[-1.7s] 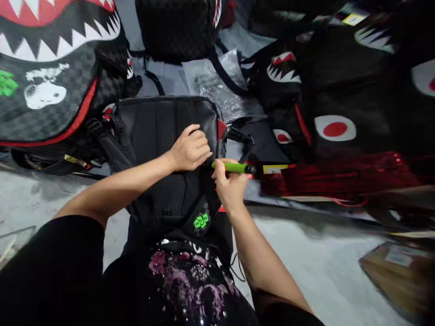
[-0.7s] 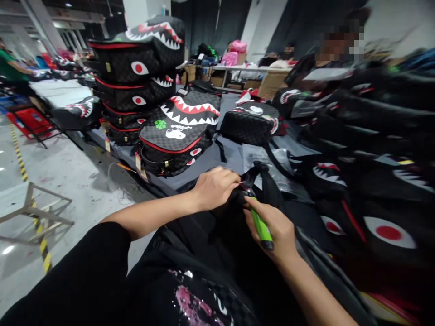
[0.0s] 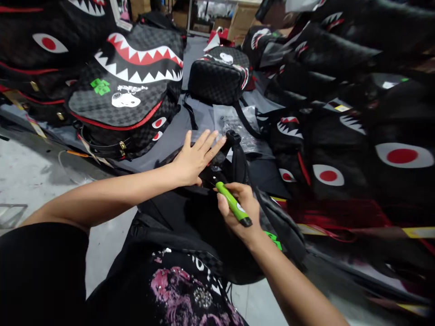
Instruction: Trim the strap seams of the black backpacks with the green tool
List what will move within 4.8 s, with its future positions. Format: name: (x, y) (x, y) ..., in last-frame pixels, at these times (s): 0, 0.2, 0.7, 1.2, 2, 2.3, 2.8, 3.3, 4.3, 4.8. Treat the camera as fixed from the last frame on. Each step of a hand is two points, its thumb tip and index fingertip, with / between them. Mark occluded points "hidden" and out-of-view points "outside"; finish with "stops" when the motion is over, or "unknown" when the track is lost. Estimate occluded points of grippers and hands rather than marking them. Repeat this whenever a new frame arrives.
green trimming tool: (233, 204) (230, 194) (226, 187) (217, 184) (217, 186) (217, 184) (216, 183) (217, 183) (206, 184) (199, 184)
black checkered shark backpack: (211, 217) (210, 215) (207, 207) (204, 201) (198, 197) (199, 195) (199, 194) (200, 196) (206, 197) (213, 209)
left hand: (202, 182)/(225, 139) (207, 174)/(223, 139) (207, 169)/(222, 138) (206, 167)/(222, 140) (211, 165)/(223, 141) (214, 166)/(224, 140) (214, 169)/(225, 138) (214, 169)/(225, 139) (189, 177)/(212, 138) (178, 173)/(207, 141)
right hand: (220, 194)/(225, 183) (220, 192)/(216, 184) (219, 186)/(212, 180) (211, 183)/(208, 178) (210, 181)/(209, 179) (211, 180)/(209, 179) (210, 178)/(209, 178) (209, 176)/(208, 176) (199, 179)/(198, 178) (191, 181)/(190, 178)

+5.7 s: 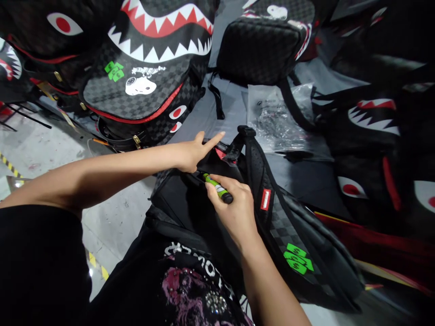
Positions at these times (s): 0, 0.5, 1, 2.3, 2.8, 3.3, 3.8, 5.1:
green trimming tool: (217, 188) (212, 182) (212, 183) (213, 182) (212, 183) (212, 182) (211, 182) hidden
black checkered shark backpack: (237, 220) (231, 215) (229, 212) (227, 212) (226, 213) (225, 211) (226, 213) (229, 209)
small black snips: (300, 156) (300, 156) (300, 156) (300, 156) (300, 156) (300, 156) (300, 156) (291, 150)
right hand: (206, 183)/(205, 177) (201, 179)/(200, 173) (201, 178)/(200, 172) (202, 179)/(200, 173) (201, 178)/(201, 172) (200, 177)/(199, 173) (200, 176)/(199, 171) (289, 154)/(297, 147)

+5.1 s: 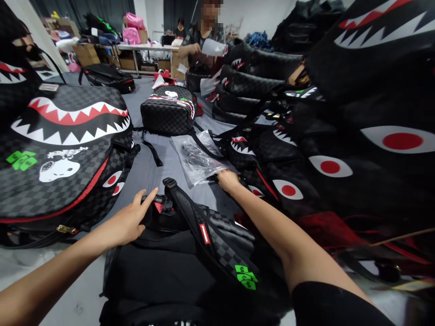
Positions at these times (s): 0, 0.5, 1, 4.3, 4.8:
black checkered shark backpack: (187, 263) (187, 266) (181, 264) (166, 82) (166, 82)
black checkered shark backpack: (65, 154) (65, 154) (65, 154) (75, 155) (97, 163)
small black snips: (214, 178) (219, 179) (177, 214) hidden hidden
left hand: (139, 225)/(155, 189) (139, 225)/(155, 190) (135, 228)/(129, 201) (117, 176)/(92, 155) outside/(9, 150)
right hand: (214, 181)/(217, 174) (226, 178)/(222, 178) (171, 217)/(165, 216) unknown

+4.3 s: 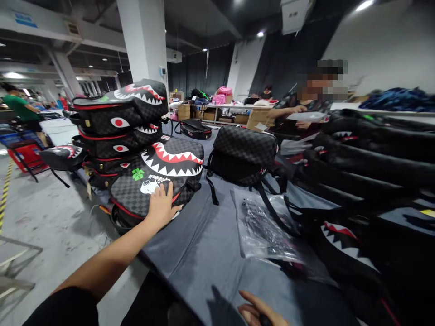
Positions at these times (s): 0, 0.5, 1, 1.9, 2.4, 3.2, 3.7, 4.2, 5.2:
green trimming tool: hidden outside outside outside outside outside outside outside (238, 292)
black checkered shark backpack: (160, 177) (172, 194) (262, 319) (193, 319) (201, 294) (199, 283) (202, 283) (201, 287) (196, 302)
left hand: (179, 204)/(171, 182) (152, 176)/(154, 177) (112, 291)/(145, 270) (236, 284)/(244, 279) outside/(252, 309) (257, 300)/(253, 294) (257, 288)/(249, 286) (247, 293)/(244, 284) (228, 272)/(237, 276)

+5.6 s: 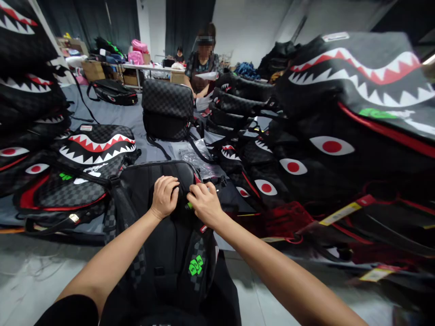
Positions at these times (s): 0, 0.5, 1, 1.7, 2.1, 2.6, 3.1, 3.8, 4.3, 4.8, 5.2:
green trimming tool: (190, 205) (219, 185) (226, 215) (213, 213) (212, 214) (212, 213) (211, 208) (206, 208) (203, 228) (210, 232) (179, 231)
black checkered shark backpack: (163, 235) (160, 224) (158, 222) (157, 220) (156, 217) (157, 216) (157, 210) (153, 219) (160, 204) (197, 303) (194, 276)
left hand: (176, 189)/(180, 183) (184, 193)/(189, 190) (194, 197)/(188, 202) (192, 198)/(186, 203) (191, 199)/(186, 203) (191, 199)/(185, 204) (189, 199)/(184, 204) (189, 197)/(185, 203) (193, 185)/(184, 189) unknown
right hand: (189, 195)/(187, 196) (203, 174)/(209, 167) (209, 208)/(207, 213) (195, 209)/(197, 211) (195, 210)/(196, 212) (197, 209)/(196, 210) (197, 206)/(195, 210) (194, 206)/(193, 209) (193, 218)/(196, 213) (208, 224)/(188, 219) (174, 219)/(165, 212)

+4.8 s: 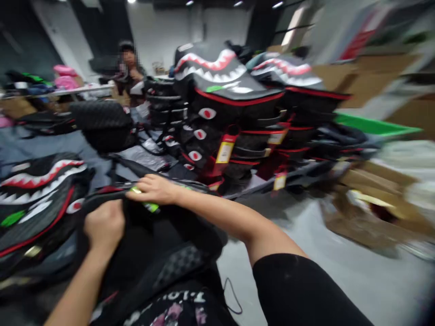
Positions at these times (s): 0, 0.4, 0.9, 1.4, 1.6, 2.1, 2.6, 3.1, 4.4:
green trimming tool: (146, 202) (134, 217) (148, 221) (147, 218) (145, 219) (143, 208) (139, 211) (140, 212) (136, 213)
black checkered shark backpack: (146, 249) (154, 241) (156, 234) (154, 233) (153, 234) (152, 234) (143, 236) (139, 234) (137, 229)
right hand: (140, 196)/(129, 201) (128, 210)/(119, 208) (140, 219)/(130, 211) (139, 219)/(130, 210) (139, 220)/(129, 211) (133, 212)/(131, 203) (130, 216)/(128, 216) (136, 219)/(132, 215) (128, 216)/(130, 215)

